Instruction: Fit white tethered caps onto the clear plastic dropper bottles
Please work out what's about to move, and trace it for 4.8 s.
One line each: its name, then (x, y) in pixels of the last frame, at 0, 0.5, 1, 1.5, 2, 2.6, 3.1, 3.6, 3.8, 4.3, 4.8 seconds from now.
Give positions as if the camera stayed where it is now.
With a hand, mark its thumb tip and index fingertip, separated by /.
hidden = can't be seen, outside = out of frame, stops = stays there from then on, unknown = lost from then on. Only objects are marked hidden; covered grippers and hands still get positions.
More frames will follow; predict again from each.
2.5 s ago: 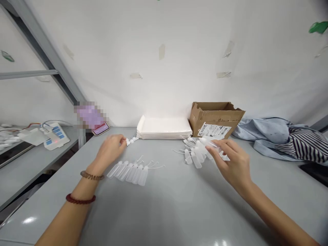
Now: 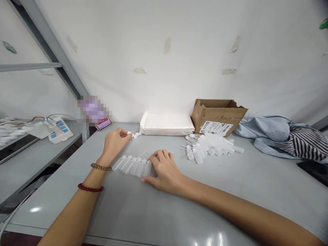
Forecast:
clear plastic dropper bottle: (147, 169) (167, 169) (180, 184) (181, 182) (179, 172) (179, 168) (178, 162) (180, 170) (179, 172) (179, 178) (178, 176)
white needle-tip cap: (129, 134) (154, 146) (171, 165) (176, 164) (176, 158) (176, 156) (174, 153) (178, 158) (177, 159) (179, 164) (176, 162)
left hand: (130, 134)/(128, 137) (157, 146)/(153, 148) (173, 166)/(172, 167) (180, 165)/(179, 169) (178, 157)/(178, 162) (178, 155)/(178, 160) (177, 153)/(176, 158) (180, 160)/(180, 164) (179, 159)/(181, 164) (182, 163)/(190, 170) (180, 163)/(179, 166)
right hand: (140, 181)/(149, 161) (170, 176)/(162, 158) (182, 200)/(176, 171) (184, 194)/(178, 172) (186, 177)/(180, 166) (186, 173)/(180, 160) (194, 174)/(175, 167) (183, 177)/(177, 179) (181, 175)/(186, 176) (183, 181)/(177, 157) (181, 181)/(177, 161)

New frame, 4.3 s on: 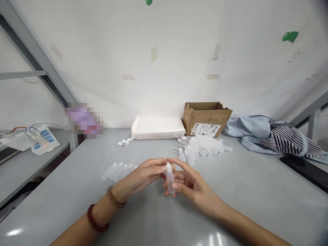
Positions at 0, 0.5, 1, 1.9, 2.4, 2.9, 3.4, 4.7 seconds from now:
clear plastic dropper bottle: (170, 182) (169, 180) (170, 181) (170, 182) (171, 175) (173, 173) (177, 170) (180, 170)
left hand: (171, 167)/(179, 173) (170, 167)/(169, 170) (169, 168)/(172, 167) (170, 169)/(168, 157) (170, 164)/(168, 169) (168, 164)/(162, 174) (170, 167)/(170, 183) (175, 170)/(175, 183)
right hand: (172, 185)/(167, 161) (171, 185)/(167, 165) (173, 184)/(171, 167) (171, 184)/(173, 168) (174, 180)/(174, 164) (178, 178)/(180, 178) (184, 169)/(187, 170) (182, 163)/(185, 170)

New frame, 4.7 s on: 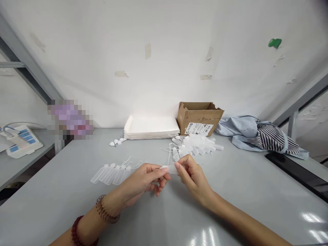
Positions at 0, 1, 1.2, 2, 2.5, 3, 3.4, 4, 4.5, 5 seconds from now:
clear plastic dropper bottle: (174, 169) (176, 173) (172, 170) (200, 140) hidden hidden hidden hidden hidden hidden
clear plastic dropper bottle: (125, 176) (125, 176) (125, 176) (125, 176) (125, 176) (122, 179) (121, 179) (124, 179) (154, 170) (159, 172)
white needle-tip cap: (165, 169) (166, 173) (162, 166) (195, 135) hidden hidden hidden hidden hidden hidden
white needle-tip cap: hidden hidden hidden hidden hidden hidden (111, 145) (110, 148) (137, 148) (158, 161)
left hand: (169, 170)/(169, 182) (166, 174)/(165, 183) (164, 165)/(163, 175) (156, 157)/(156, 159) (112, 135)/(113, 137) (111, 143)/(111, 138) (112, 147)/(114, 141) (115, 147)/(113, 143) (132, 145)/(135, 145) (158, 157)/(160, 161)
right hand: (176, 163)/(179, 169) (174, 161)/(181, 169) (171, 174)/(171, 170) (196, 139)/(196, 132) (157, 189)/(153, 182) (118, 192)/(122, 165) (115, 193)/(127, 167) (124, 189)/(128, 170) (161, 174)/(156, 158) (167, 180)/(158, 163)

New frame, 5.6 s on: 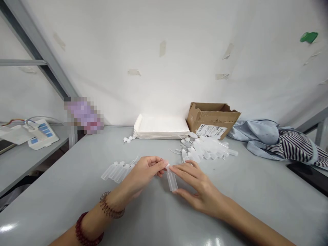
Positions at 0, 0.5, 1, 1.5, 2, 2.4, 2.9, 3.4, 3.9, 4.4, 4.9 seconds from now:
clear plastic dropper bottle: (172, 180) (173, 182) (176, 187) (172, 177) (173, 173) (172, 176) (176, 174) (182, 170) stops
left hand: (169, 160)/(168, 169) (170, 166)/(167, 172) (171, 166)/(170, 173) (167, 160)/(167, 167) (165, 158)/(164, 165) (167, 160)/(166, 167) (168, 162)/(166, 169) (172, 171)/(173, 172) (171, 162)/(168, 177) (173, 171)/(171, 176) (168, 158)/(165, 177)
right hand: (177, 188)/(169, 169) (184, 183)/(168, 174) (180, 196)/(172, 175) (183, 182)/(172, 175) (183, 178)/(171, 178) (177, 181)/(170, 173) (179, 184)/(177, 184) (184, 164)/(180, 173) (183, 165)/(182, 176) (183, 165)/(184, 179) (184, 167)/(181, 172)

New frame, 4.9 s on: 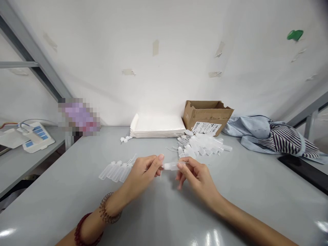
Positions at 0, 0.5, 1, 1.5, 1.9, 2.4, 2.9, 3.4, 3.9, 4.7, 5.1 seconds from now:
clear plastic dropper bottle: (173, 166) (176, 168) (176, 169) (176, 166) (174, 162) (207, 140) (204, 148) hidden hidden hidden hidden
clear plastic dropper bottle: (125, 174) (125, 174) (125, 174) (125, 174) (125, 174) (125, 174) (125, 174) (125, 174) (123, 175) (164, 170) (173, 176)
white needle-tip cap: (165, 166) (166, 168) (167, 168) (168, 166) (166, 161) (202, 136) (197, 143) hidden hidden hidden hidden
white needle-tip cap: hidden hidden hidden hidden hidden hidden hidden hidden hidden (119, 144) (159, 156)
left hand: (163, 155)/(161, 173) (167, 161)/(164, 178) (169, 162)/(167, 179) (171, 168)/(169, 174) (164, 158)/(165, 167) (140, 140)/(142, 145) (119, 134)/(118, 134) (115, 138)/(114, 136) (122, 145)/(125, 140) (122, 146)/(123, 143) (160, 153)/(160, 153)
right hand: (179, 163)/(176, 169) (181, 169)/(178, 167) (180, 172)/(176, 168) (179, 164)/(178, 173) (179, 160)/(180, 172) (204, 135)/(203, 133) (196, 143)/(196, 141) (189, 155)/(186, 155) (118, 188)/(123, 162) (171, 175)/(160, 161) (182, 182)/(170, 168)

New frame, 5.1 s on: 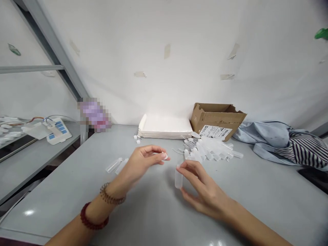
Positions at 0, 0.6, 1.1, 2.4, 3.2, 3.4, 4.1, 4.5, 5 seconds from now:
clear plastic dropper bottle: (178, 178) (175, 185) (172, 173) (180, 174) (182, 177) (180, 170) (179, 175) (181, 174) (181, 172)
white needle-tip cap: (165, 156) (173, 169) (168, 162) (172, 169) (174, 171) (172, 165) (172, 173) (174, 171) (173, 170)
left hand: (166, 154)/(166, 154) (175, 166)/(173, 163) (169, 159)/(167, 153) (174, 166)/(171, 166) (175, 167)/(173, 169) (172, 162)/(170, 173) (176, 175)/(168, 188) (175, 169)/(170, 184) (176, 165)/(169, 184)
right hand: (187, 185)/(175, 169) (184, 191)/(172, 182) (187, 178)/(173, 176) (183, 176)/(173, 168) (183, 167)/(183, 189) (182, 172)/(183, 185) (180, 174)/(189, 187) (182, 170)/(185, 185) (184, 175)/(183, 172)

